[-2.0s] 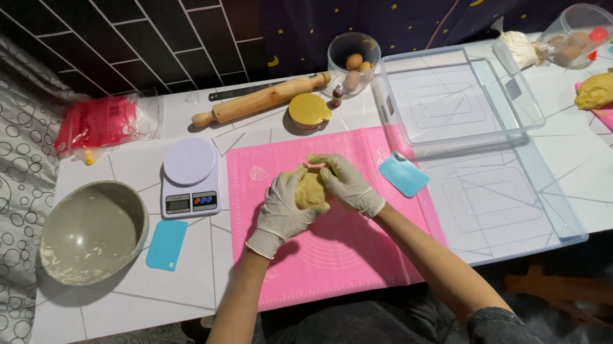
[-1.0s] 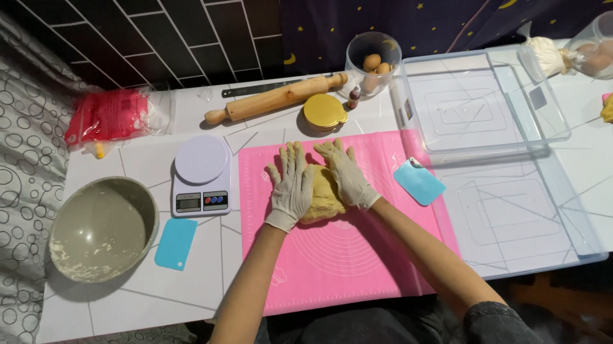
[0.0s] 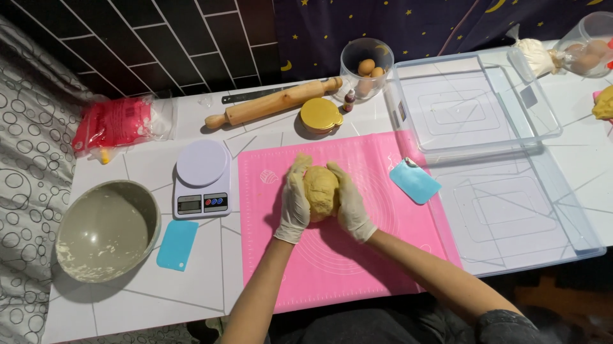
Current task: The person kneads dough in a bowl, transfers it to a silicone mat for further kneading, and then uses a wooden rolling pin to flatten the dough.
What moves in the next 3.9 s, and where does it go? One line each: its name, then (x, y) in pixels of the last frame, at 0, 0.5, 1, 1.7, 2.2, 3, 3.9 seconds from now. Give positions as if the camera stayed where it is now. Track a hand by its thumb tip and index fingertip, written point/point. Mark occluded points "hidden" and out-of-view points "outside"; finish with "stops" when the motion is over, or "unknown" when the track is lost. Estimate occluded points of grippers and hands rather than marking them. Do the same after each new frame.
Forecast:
yellow dough: (321, 192) (319, 193) (324, 201) (327, 201) (334, 204) (324, 202) (324, 208)
wooden rolling pin: (275, 103) (275, 103) (275, 103) (275, 103) (275, 103) (276, 104) (335, 172)
left hand: (296, 180)/(315, 165) (296, 192)/(302, 175) (307, 181)/(309, 161) (313, 186)/(307, 170) (357, 227)/(323, 175) (344, 208)/(327, 178) (289, 186)/(306, 179)
right hand: (350, 173)/(330, 163) (331, 160)/(313, 161) (355, 169)/(336, 159) (328, 172)/(318, 168) (315, 116)/(315, 119) (288, 115)/(286, 92) (354, 191)/(351, 156)

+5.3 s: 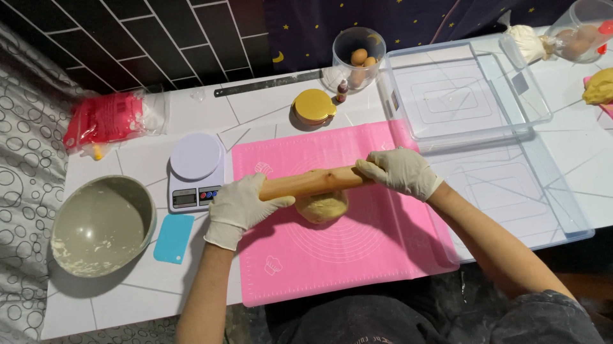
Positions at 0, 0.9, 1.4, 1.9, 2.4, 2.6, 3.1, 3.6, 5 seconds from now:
wooden rolling pin: (313, 183) (313, 171) (311, 172) (314, 199) (319, 223) (316, 209) (312, 212) (318, 216) (311, 158)
left hand: (294, 204)/(263, 189) (273, 156)/(258, 175) (263, 162)/(257, 174) (271, 203)/(266, 189) (287, 247)/(268, 215) (285, 233)/(264, 205) (282, 226)/(261, 210) (292, 231)/(266, 213) (266, 142)/(261, 128)
right hand: (359, 165)/(370, 172) (356, 141)/(371, 168) (354, 139)/(368, 165) (369, 171)/(375, 183) (380, 213)/(376, 197) (373, 182)/(380, 192) (366, 187)/(362, 184) (372, 212)/(369, 194) (350, 121)/(354, 139)

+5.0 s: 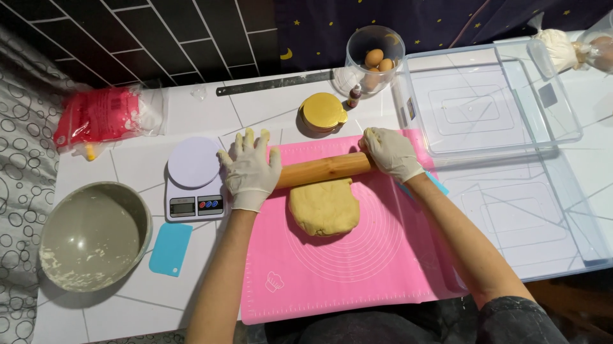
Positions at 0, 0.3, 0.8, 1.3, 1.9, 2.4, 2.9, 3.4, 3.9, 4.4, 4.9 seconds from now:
yellow dough: (324, 201) (324, 201) (324, 201) (324, 201) (324, 201) (324, 209) (323, 193) (322, 179) (324, 193) (324, 205) (324, 205)
wooden rolling pin: (319, 170) (318, 182) (326, 209) (335, 244) (333, 246) (329, 224) (324, 200) (321, 176) (324, 202) (333, 255) (330, 241)
left hand: (271, 151)/(266, 134) (275, 171)/(270, 150) (287, 217)/(280, 190) (298, 270)/(284, 245) (291, 249)/(278, 248) (273, 220)/(272, 236) (272, 189)/(269, 202) (266, 157)/(266, 166) (278, 190)/(272, 173) (295, 275)/(284, 247) (297, 248)/(280, 229)
right hand: (363, 131)/(365, 150) (368, 153)/(372, 166) (383, 198)/(376, 187) (390, 246)/(394, 221) (386, 230)/(394, 223) (379, 196)/(384, 202) (376, 163)/(375, 177) (367, 132)/(370, 147) (370, 170)/(374, 183) (392, 251)/(384, 225) (386, 228)/(384, 223)

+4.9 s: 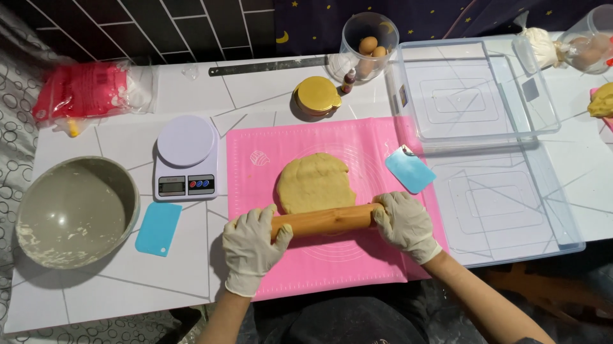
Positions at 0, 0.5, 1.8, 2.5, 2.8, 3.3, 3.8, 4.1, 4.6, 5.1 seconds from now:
wooden rolling pin: (321, 222) (314, 181) (318, 238) (318, 173) (316, 151) (311, 143) (316, 159) (318, 172) (319, 200) (323, 228)
left hand: (288, 227)/(272, 209) (263, 157)/(259, 174) (291, 262)/(266, 226) (264, 163)/(258, 182) (261, 136)/(257, 145) (261, 122)/(260, 113) (270, 155)/(263, 128) (278, 168)/(266, 143) (285, 222)/(269, 192) (293, 260)/(272, 232)
right hand: (376, 209)/(374, 206) (369, 142)/(365, 165) (381, 219)/(385, 219) (368, 148)/(375, 166) (361, 115)/(369, 137) (356, 102)/(360, 121) (357, 126)/(355, 131) (363, 149)/(358, 144) (375, 187)/(368, 164) (378, 236)/(387, 199)

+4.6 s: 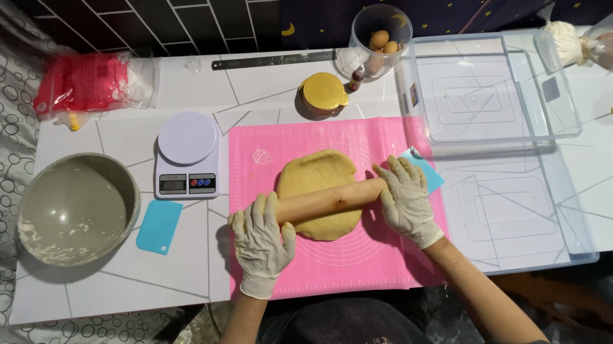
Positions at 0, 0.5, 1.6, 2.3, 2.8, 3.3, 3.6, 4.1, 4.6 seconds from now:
wooden rolling pin: (322, 203) (326, 232) (319, 176) (314, 145) (316, 174) (324, 209) (327, 229) (320, 195) (313, 151)
left hand: (287, 225)/(271, 193) (294, 264)/(274, 234) (265, 150)/(265, 165) (260, 105)/(261, 112) (281, 159)/(263, 133) (293, 224)/(272, 193) (291, 256)/(275, 224) (287, 224)/(262, 189) (268, 140)/(264, 140)
right hand: (381, 191)/(375, 166) (382, 242)/(393, 205) (378, 143)/(373, 156) (361, 90)/(364, 114) (364, 145)/(363, 150) (379, 200)/(374, 177) (383, 234)/(387, 204) (381, 184)/(388, 182) (354, 135)/(357, 137)

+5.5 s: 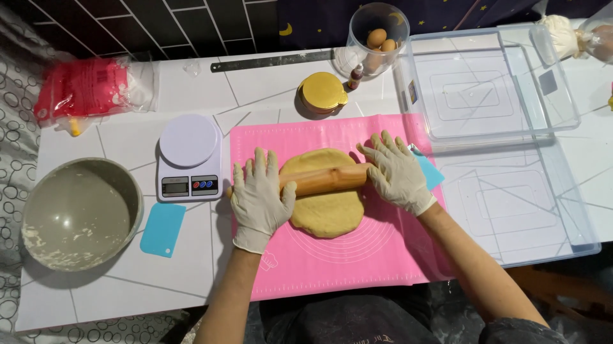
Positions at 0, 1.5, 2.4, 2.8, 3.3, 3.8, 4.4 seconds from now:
wooden rolling pin: (319, 181) (318, 203) (314, 141) (314, 142) (319, 170) (322, 206) (322, 202)
left hand: (293, 183)/(272, 151) (301, 222)/(267, 200) (255, 108)/(258, 116) (269, 111)/(262, 105) (287, 165)/(268, 141) (296, 228)/(276, 200) (283, 196)/(276, 199)
right hand: (367, 170)/(359, 147) (369, 184)/(375, 183) (362, 99)/(363, 112) (355, 102)/(357, 105) (364, 154)/(364, 125) (377, 209)/(375, 179) (372, 188)/(376, 182)

